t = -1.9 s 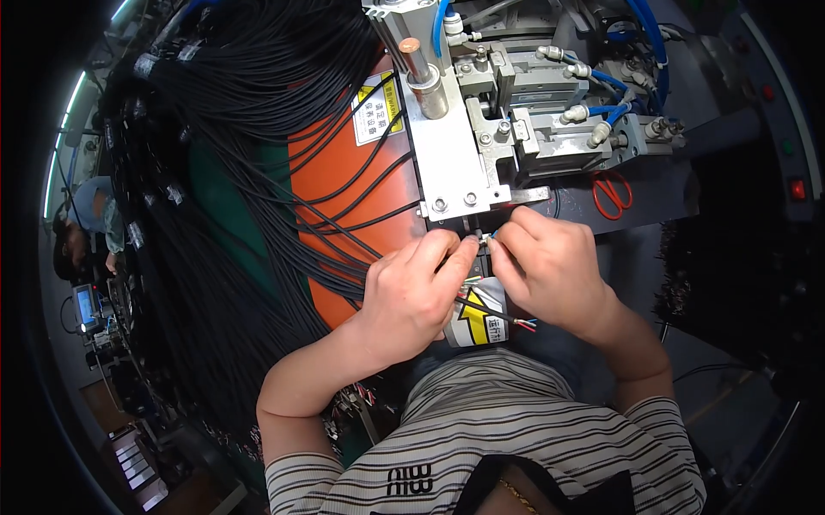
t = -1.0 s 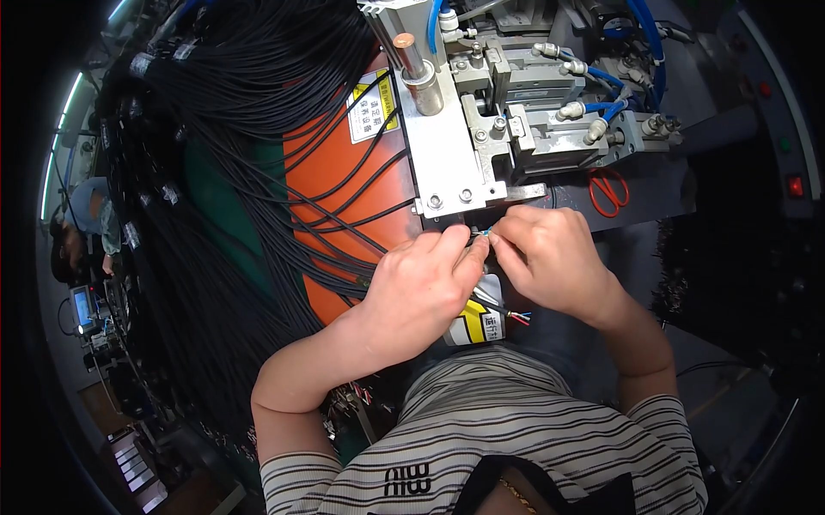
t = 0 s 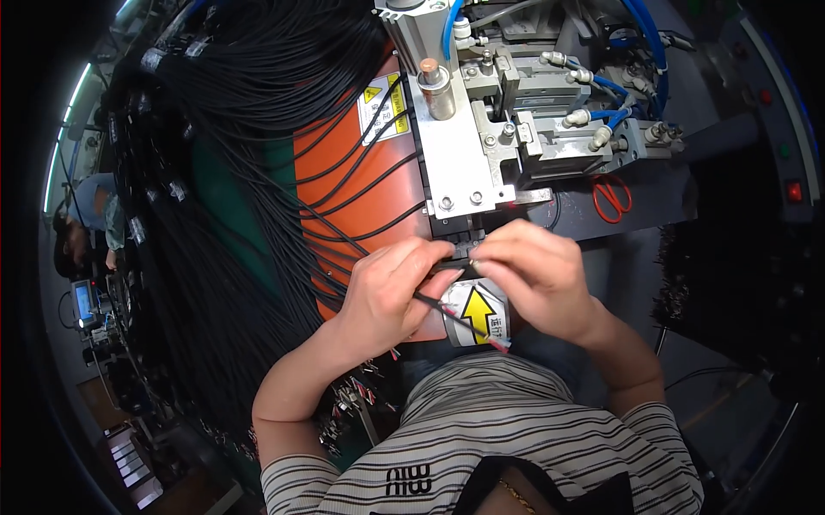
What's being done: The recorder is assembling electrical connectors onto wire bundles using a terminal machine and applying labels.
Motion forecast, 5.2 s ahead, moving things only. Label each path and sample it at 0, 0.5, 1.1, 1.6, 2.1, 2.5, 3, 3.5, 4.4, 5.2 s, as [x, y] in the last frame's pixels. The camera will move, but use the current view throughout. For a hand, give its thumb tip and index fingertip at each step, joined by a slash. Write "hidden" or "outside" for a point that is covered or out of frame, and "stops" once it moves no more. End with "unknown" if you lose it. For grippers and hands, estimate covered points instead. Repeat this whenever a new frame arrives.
bunch of black cables with colored wire ends: [338, 273] [362, 264] [372, 250] [376, 246] [367, 235] [366, 232] [377, 246] [388, 246] hidden hidden
black cable with stripped end: [458, 264] [499, 263] [499, 244] [503, 247] [491, 239] [489, 234] [489, 222] [495, 221] hidden hidden
left hand: [444, 269]/[448, 246] [488, 275]/[495, 259] [496, 258]/[494, 257] [494, 259]/[488, 277] [488, 247]/[478, 276] [483, 243]/[477, 267] [471, 260]/[490, 220] [483, 261]/[509, 221] unknown
right hand: [485, 266]/[473, 254] [508, 261]/[503, 257] [525, 241]/[501, 225] [522, 247]/[506, 235] [509, 241]/[494, 235] [505, 234]/[491, 228] [515, 225]/[520, 222] [520, 226]/[523, 223] unknown

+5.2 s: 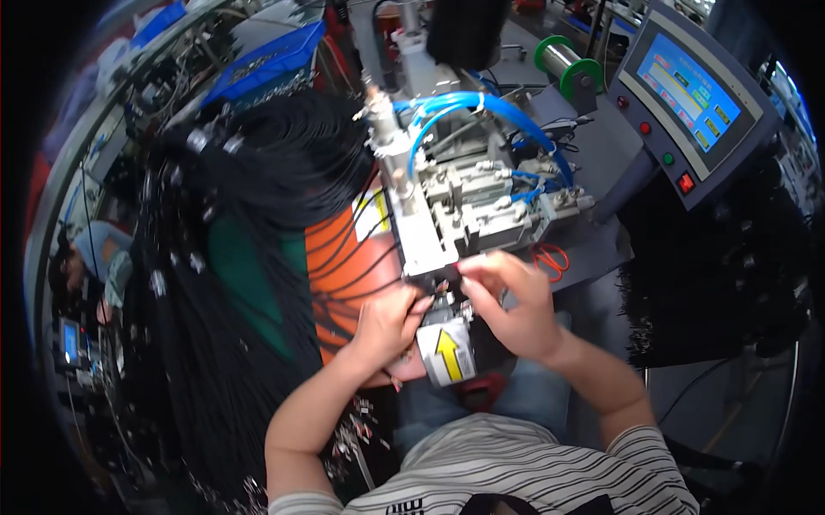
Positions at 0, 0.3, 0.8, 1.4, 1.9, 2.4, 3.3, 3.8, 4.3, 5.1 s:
bunch of black cables with colored wire ends: [348, 324] [250, 398] [158, 175] [172, 88] hidden hidden hidden [157, 12] [141, 107] [333, 484]
left hand: [428, 302]/[421, 298] [297, 390]/[294, 385] [175, 149]/[174, 153] [184, 64]/[185, 67] [254, 102]/[260, 102] [275, 98]/[280, 100] [227, 74]/[231, 75] outside unknown
right hand: [468, 282]/[464, 268] [155, 353]/[155, 343] [168, 55]/[171, 53] outside [297, 26]/[299, 26] [318, 29]/[321, 28] outside unknown

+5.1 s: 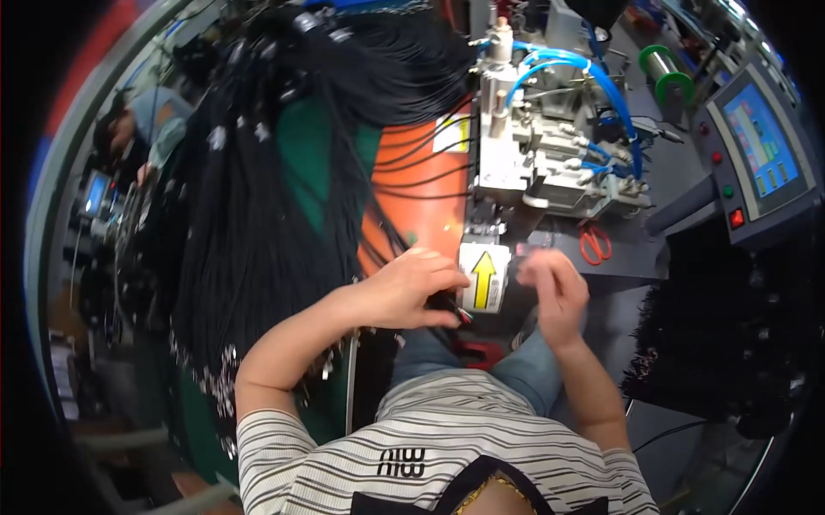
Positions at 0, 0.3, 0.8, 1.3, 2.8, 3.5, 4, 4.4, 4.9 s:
bunch of black cables with colored wire ends: [387, 251] [337, 442] [355, 374] [353, 354] [680, 102] [732, 156] [585, 111] [502, 125] [495, 123]
black cable with stripped end: hidden hidden hidden hidden hidden hidden hidden [531, 124] [512, 122]
left hand: [449, 305]/[462, 277] [330, 395]/[283, 348] [362, 347]/[335, 322] [352, 316]/[343, 309] [681, 114]/[685, 100] [729, 164]/[734, 153] [588, 120]/[596, 110] [511, 133]/[517, 120] [504, 129]/[509, 119]
right hand: [539, 265]/[530, 265] [367, 465]/[369, 440] [419, 453]/[416, 440] [434, 418]/[428, 403] [680, 309]/[674, 310] [705, 360]/[698, 358] [638, 306]/[630, 308] [563, 148]/[561, 142] [516, 126]/[513, 120]

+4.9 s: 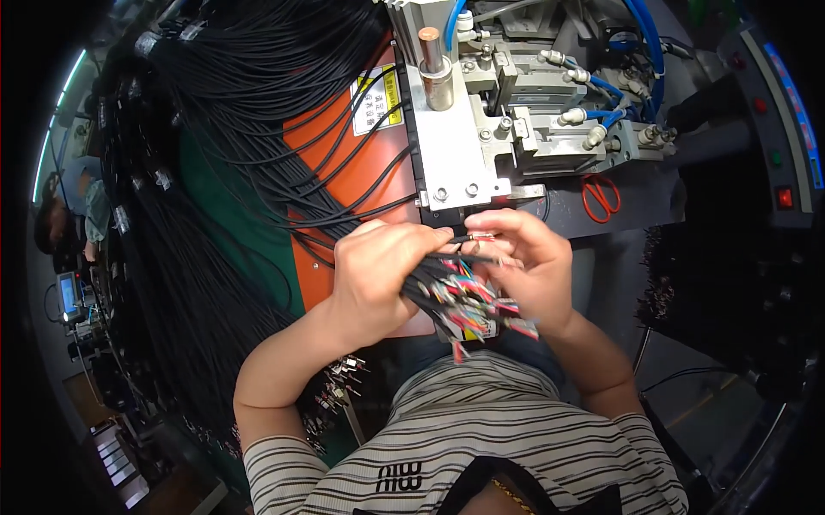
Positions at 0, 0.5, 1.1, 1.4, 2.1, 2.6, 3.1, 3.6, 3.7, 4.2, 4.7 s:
bunch of black cables with colored wire ends: [400, 268] [423, 249] [433, 260] [434, 261] [445, 248] [454, 247] [460, 240] [472, 232] [474, 232] [484, 224] [454, 258]
black cable with stripped end: [460, 239] [476, 232] [481, 240] [475, 239] [483, 234] [489, 238] [488, 224] [494, 223] [492, 220] [498, 216] [480, 227]
left hand: [439, 268]/[447, 237] [473, 254]/[474, 222] [482, 256]/[482, 238] [486, 253]/[478, 239] [492, 260]/[493, 230] [505, 262]/[500, 235] [494, 256]/[509, 205] [496, 245]/[518, 204] [498, 241]/[521, 202] [513, 229]/[532, 195] [459, 251]/[480, 218]
right hand: [477, 248]/[464, 228] [496, 216]/[486, 217] [493, 251]/[487, 222] [502, 246]/[491, 216] [520, 226]/[509, 214] [523, 225]/[520, 216] [531, 214]/[535, 211] [536, 208]/[540, 207] [537, 206]/[541, 203] [542, 199]/[546, 196] [535, 213]/[534, 205]

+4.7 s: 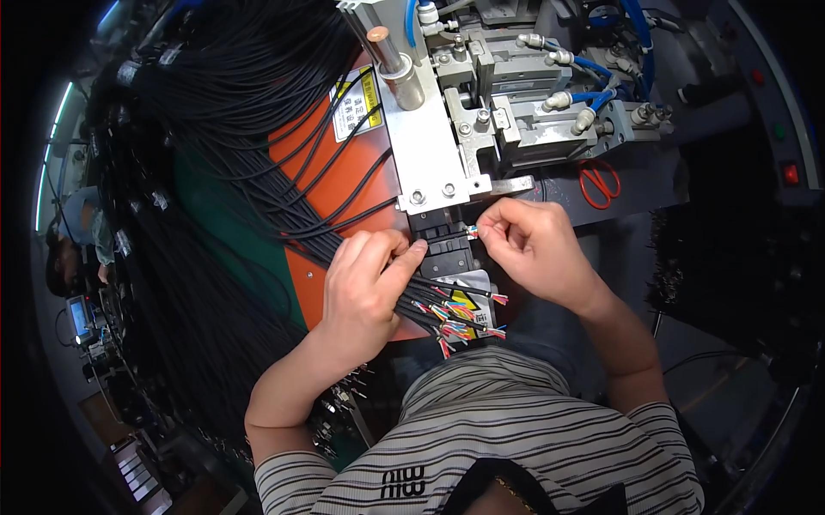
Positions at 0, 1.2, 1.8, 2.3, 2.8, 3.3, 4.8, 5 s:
bunch of black cables with colored wire ends: [393, 291] [355, 303] [357, 290] [339, 290] [373, 276] [392, 261] [326, 304] [330, 306]
black cable with stripped end: [451, 237] [378, 160] stops
black cable with stripped end: [464, 290] [453, 264] [448, 257] [447, 260] [453, 237] [459, 233] [386, 214] [386, 214]
left hand: [402, 281]/[418, 247] [415, 314]/[414, 286] [413, 300]/[406, 279] [406, 304]/[402, 295] [419, 286]/[429, 238] [432, 262]/[454, 228] [349, 307]/[349, 290] [365, 299]/[358, 282]
right hand: [487, 232]/[485, 223] [426, 292]/[419, 273] [442, 271]/[417, 258] [429, 278]/[416, 268] [459, 245]/[462, 242] [471, 228]/[478, 227] [380, 297]/[362, 282] [394, 284]/[379, 269]

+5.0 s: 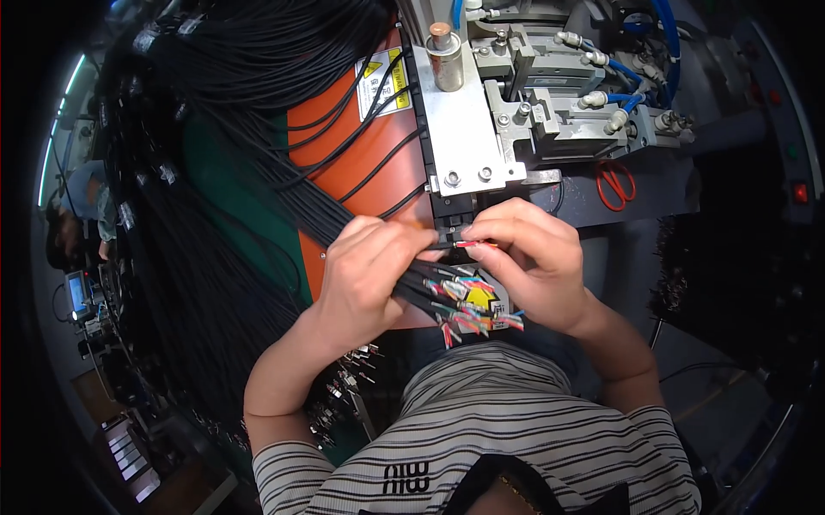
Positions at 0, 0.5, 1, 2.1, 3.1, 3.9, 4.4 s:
bunch of black cables with colored wire ends: [393, 272] [446, 259] [468, 254] [461, 252] [471, 242] [445, 248] [462, 264]
black cable with stripped end: [446, 245] [511, 236] [533, 236] [525, 237] [525, 212] [448, 167] [448, 167]
black cable with stripped end: hidden hidden hidden hidden hidden [489, 228] [534, 237]
left hand: [433, 266]/[433, 243] [500, 267]/[506, 231] [518, 265]/[529, 226] [508, 265]/[520, 240] [514, 254]/[538, 211] [471, 242]/[484, 204] [514, 268]/[526, 230]
right hand: [474, 248]/[464, 228] [526, 222]/[515, 221] [544, 232]/[539, 210] [547, 231]/[534, 222] [552, 212]/[553, 206] [513, 234]/[510, 210] [557, 233]/[541, 219]

